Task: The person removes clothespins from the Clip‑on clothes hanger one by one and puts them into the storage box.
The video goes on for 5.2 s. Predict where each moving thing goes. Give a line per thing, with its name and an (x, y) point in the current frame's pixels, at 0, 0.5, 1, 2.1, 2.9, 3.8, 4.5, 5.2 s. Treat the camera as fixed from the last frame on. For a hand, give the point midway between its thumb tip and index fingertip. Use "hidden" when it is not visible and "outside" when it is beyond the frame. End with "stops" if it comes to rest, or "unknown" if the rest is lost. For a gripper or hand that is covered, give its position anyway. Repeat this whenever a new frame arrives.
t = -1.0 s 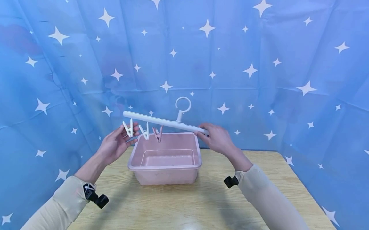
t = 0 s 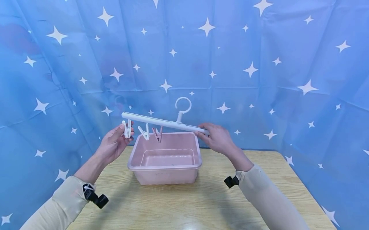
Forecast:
white clothespin: (127, 130) (127, 129) (128, 127) (129, 126) (135, 128) (142, 135) (146, 140) (148, 144)
white clothespin: (145, 133) (145, 132) (145, 134) (146, 126) stops
left hand: (133, 125) (133, 124) (134, 125) (134, 126) (140, 130) (148, 138) (151, 144) (153, 148)

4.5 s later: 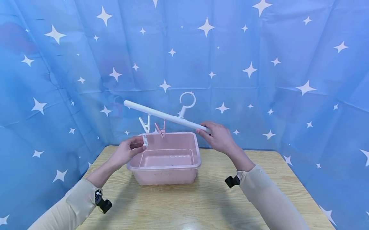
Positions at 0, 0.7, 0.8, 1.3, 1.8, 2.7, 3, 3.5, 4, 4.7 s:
white clothespin: (145, 141) (147, 144) (147, 144) (152, 157) hidden hidden hidden hidden hidden hidden
left hand: (150, 144) (152, 148) (152, 149) (151, 150) (151, 145) (148, 136) (147, 133) (145, 130) (146, 129) (147, 127)

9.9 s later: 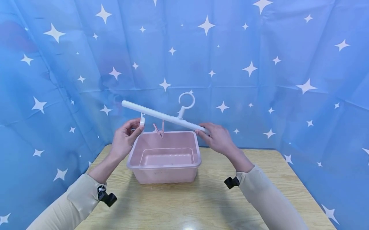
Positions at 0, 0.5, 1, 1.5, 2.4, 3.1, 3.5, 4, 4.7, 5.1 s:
white clothespin: (142, 123) (141, 123) (143, 125) (144, 127) (146, 131) (149, 136) (149, 139) (150, 141) (154, 163) (154, 163)
left hand: (147, 123) (146, 124) (148, 126) (150, 130) (151, 134) (153, 139) (154, 141) (154, 144) (154, 141) (154, 139)

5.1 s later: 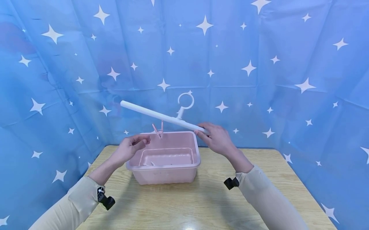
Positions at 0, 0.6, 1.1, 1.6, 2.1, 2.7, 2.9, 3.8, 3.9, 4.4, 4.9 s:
left hand: (153, 140) (153, 136) (155, 133) (157, 132) (158, 131) (160, 129) stops

